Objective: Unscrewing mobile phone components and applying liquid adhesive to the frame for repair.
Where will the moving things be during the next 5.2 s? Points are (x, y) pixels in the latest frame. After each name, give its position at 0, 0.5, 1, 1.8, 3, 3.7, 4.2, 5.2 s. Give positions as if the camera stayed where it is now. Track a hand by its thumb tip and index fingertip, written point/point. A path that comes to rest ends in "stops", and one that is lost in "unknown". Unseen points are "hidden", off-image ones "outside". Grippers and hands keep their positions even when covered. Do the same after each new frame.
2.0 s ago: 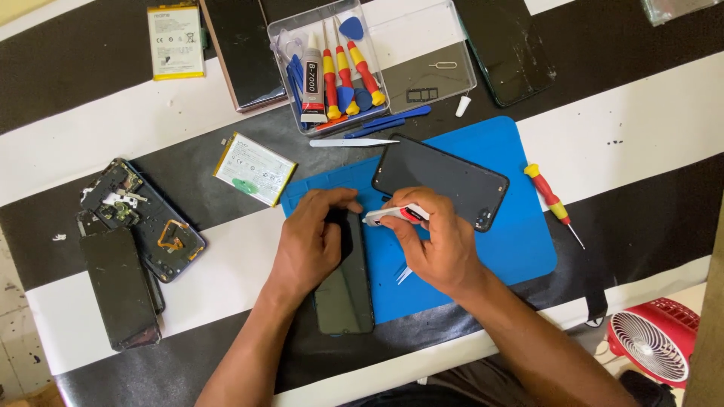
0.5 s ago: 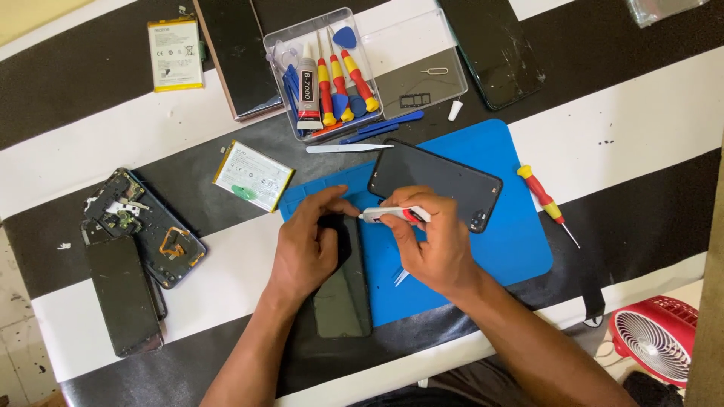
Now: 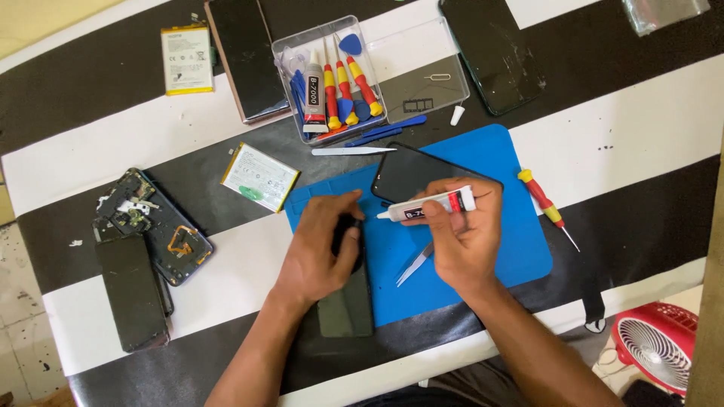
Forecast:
B-7000 glue tube: (428, 206) (432, 219) (446, 278) (453, 284) (438, 273) (438, 273) (437, 271) (407, 245)
black smartphone with glossy screen: (344, 278) (346, 289) (344, 290) (340, 289) (341, 288) (321, 263) (317, 264) (311, 265)
left hand: (349, 230)/(361, 192) (348, 236)/(363, 201) (352, 233)/(361, 206) (341, 235)/(354, 203) (379, 290)/(307, 254) (336, 295)/(342, 225) (315, 298)/(346, 235) (305, 304)/(344, 241)
right hand: (430, 204)/(449, 183) (438, 210)/(456, 177) (443, 271)/(447, 241) (462, 288)/(467, 246) (348, 232)/(355, 237) (396, 280)/(393, 265) (460, 271)/(448, 253) (417, 252)/(417, 232)

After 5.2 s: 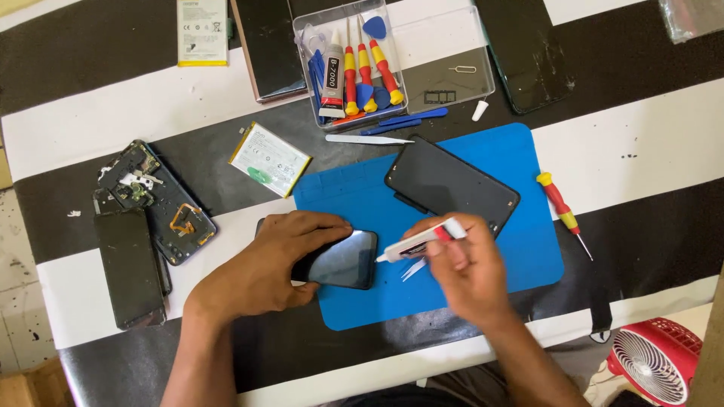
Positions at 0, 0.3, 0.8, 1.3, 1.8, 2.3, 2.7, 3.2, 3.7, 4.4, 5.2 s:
B-7000 glue tube: (422, 241) (417, 244) (417, 243) (418, 246) (414, 259) (412, 264) (425, 238) (422, 237) (423, 236) (430, 238) (436, 235)
black smartphone with glossy screen: (318, 254) (317, 254) (317, 252) (317, 253) (317, 254) (318, 253) (317, 257) (315, 259) (313, 260) (313, 263) (337, 276)
left hand: (309, 294)/(353, 232) (310, 292)/(351, 232) (309, 292)/(351, 231) (308, 294)/(351, 233) (311, 294)/(351, 232) (310, 292)/(352, 231) (299, 295)/(354, 245) (299, 298)/(353, 247) (301, 295)/(350, 252) (300, 237)/(255, 213) (309, 211)/(308, 213)
right hand: (430, 249)/(430, 228) (422, 251)/(424, 226) (421, 249)/(425, 229) (418, 250)/(427, 238) (413, 265)/(424, 254) (411, 270)/(420, 259) (428, 245)/(440, 235) (427, 243)/(437, 233) (428, 241)/(438, 231) (436, 240)/(447, 226) (448, 229)/(454, 219)

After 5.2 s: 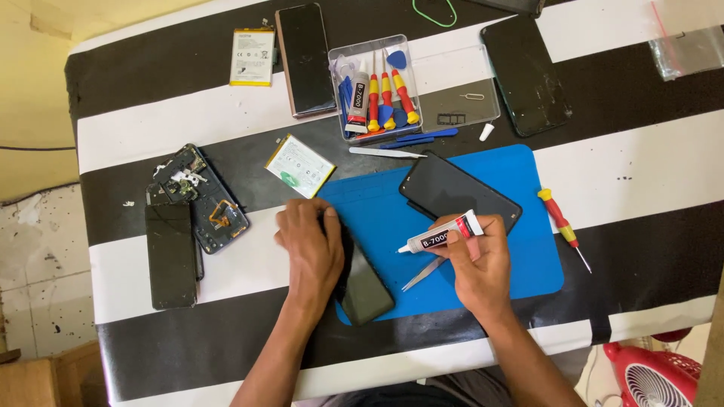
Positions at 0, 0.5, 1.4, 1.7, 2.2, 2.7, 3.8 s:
B-7000 glue tube: (442, 235) (448, 232) (448, 219) (453, 221) (489, 160) (486, 133) (358, 198)
small white glue cap: (486, 132) (486, 132) (486, 132) (486, 132) (486, 132) hidden (458, 145)
left hand: (330, 212)/(329, 213) (329, 231)/(324, 214) (339, 238)/(317, 212) (394, 264)/(321, 220) (392, 271)/(337, 216) (379, 271)/(317, 228) (370, 202)/(366, 171)
right hand: (454, 233)/(459, 225) (458, 230)/(465, 219) (463, 234)/(474, 221) (468, 234)/(466, 217) (471, 176)/(479, 150) (465, 150)/(486, 134) (465, 146)/(454, 140)

